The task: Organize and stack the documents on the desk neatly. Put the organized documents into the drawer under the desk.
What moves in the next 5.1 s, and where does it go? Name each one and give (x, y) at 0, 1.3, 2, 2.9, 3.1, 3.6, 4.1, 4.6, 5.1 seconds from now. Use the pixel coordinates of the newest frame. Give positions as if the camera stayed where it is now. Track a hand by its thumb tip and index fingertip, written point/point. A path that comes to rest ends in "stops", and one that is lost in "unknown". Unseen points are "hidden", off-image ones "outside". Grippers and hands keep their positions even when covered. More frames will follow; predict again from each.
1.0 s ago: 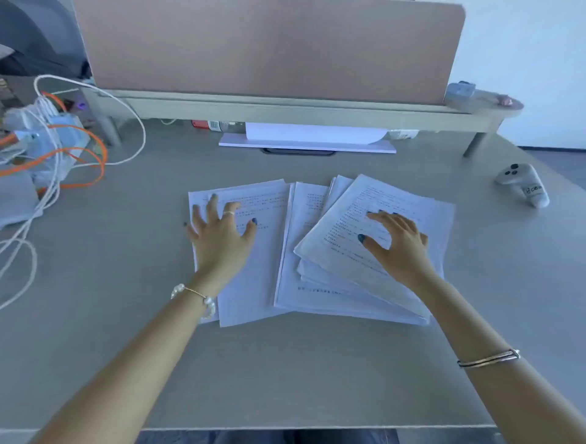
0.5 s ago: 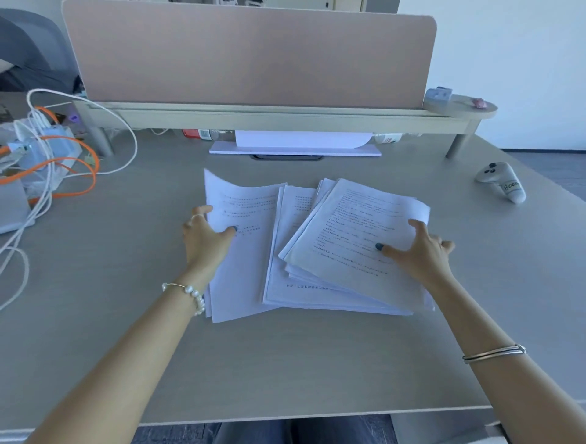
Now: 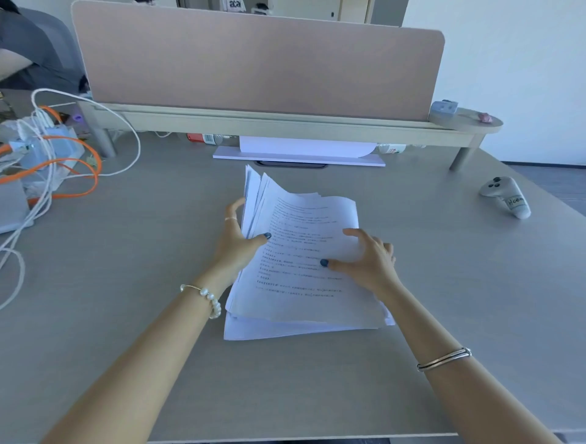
stack of printed white papers: (302, 258) (312, 165) (308, 169) (315, 150) (314, 171) (326, 171) (340, 179) (493, 223) outside
left hand: (269, 232)/(243, 196) (282, 171)/(272, 151) (271, 206)/(259, 190) (285, 191)/(278, 173) (287, 213)/(280, 196) (284, 201)/(286, 195) (294, 205)/(295, 203) (426, 242)/(436, 255) outside
right hand: (323, 259)/(343, 229) (346, 191)/(351, 174) (340, 208)/(341, 205) (347, 198)/(346, 182) (331, 218)/(337, 209) (350, 210)/(356, 201) (359, 221)/(359, 216) (560, 265)/(543, 241) outside

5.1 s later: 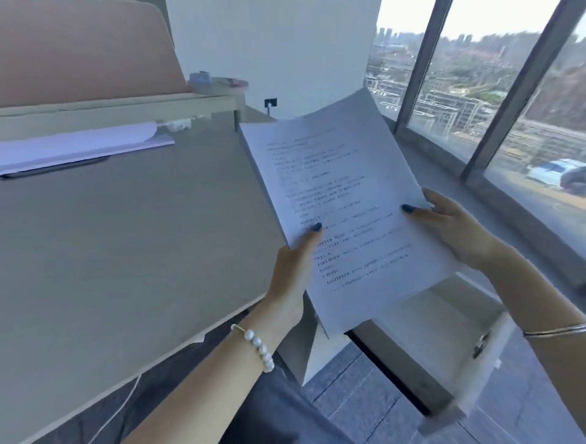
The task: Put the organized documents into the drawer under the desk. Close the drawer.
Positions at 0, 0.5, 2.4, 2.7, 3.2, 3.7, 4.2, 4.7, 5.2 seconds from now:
stack of printed white papers: (348, 212) (487, 301) (404, 295) (400, 301) (400, 301) (400, 301) (400, 301) hidden hidden
grey desk drawer: (430, 343) (430, 343) (430, 343) (430, 343) (430, 343) (421, 329) (391, 296) (370, 277) (366, 269)
left hand: (326, 223)/(330, 223) (442, 311)/(440, 306) (403, 307)/(372, 309) (413, 300)/(390, 284) (434, 282)/(437, 268) (371, 237)/(369, 224) (343, 236)/(343, 227) (345, 225)/(344, 227) (347, 226)/(346, 229)
right hand: (405, 208)/(392, 195) (531, 284)/(511, 270) (424, 292)/(424, 279) (434, 278)/(432, 270) (544, 313)/(543, 303) (518, 325)/(495, 323) (452, 281)/(433, 279) (407, 252)/(394, 253) (395, 243)/(384, 245)

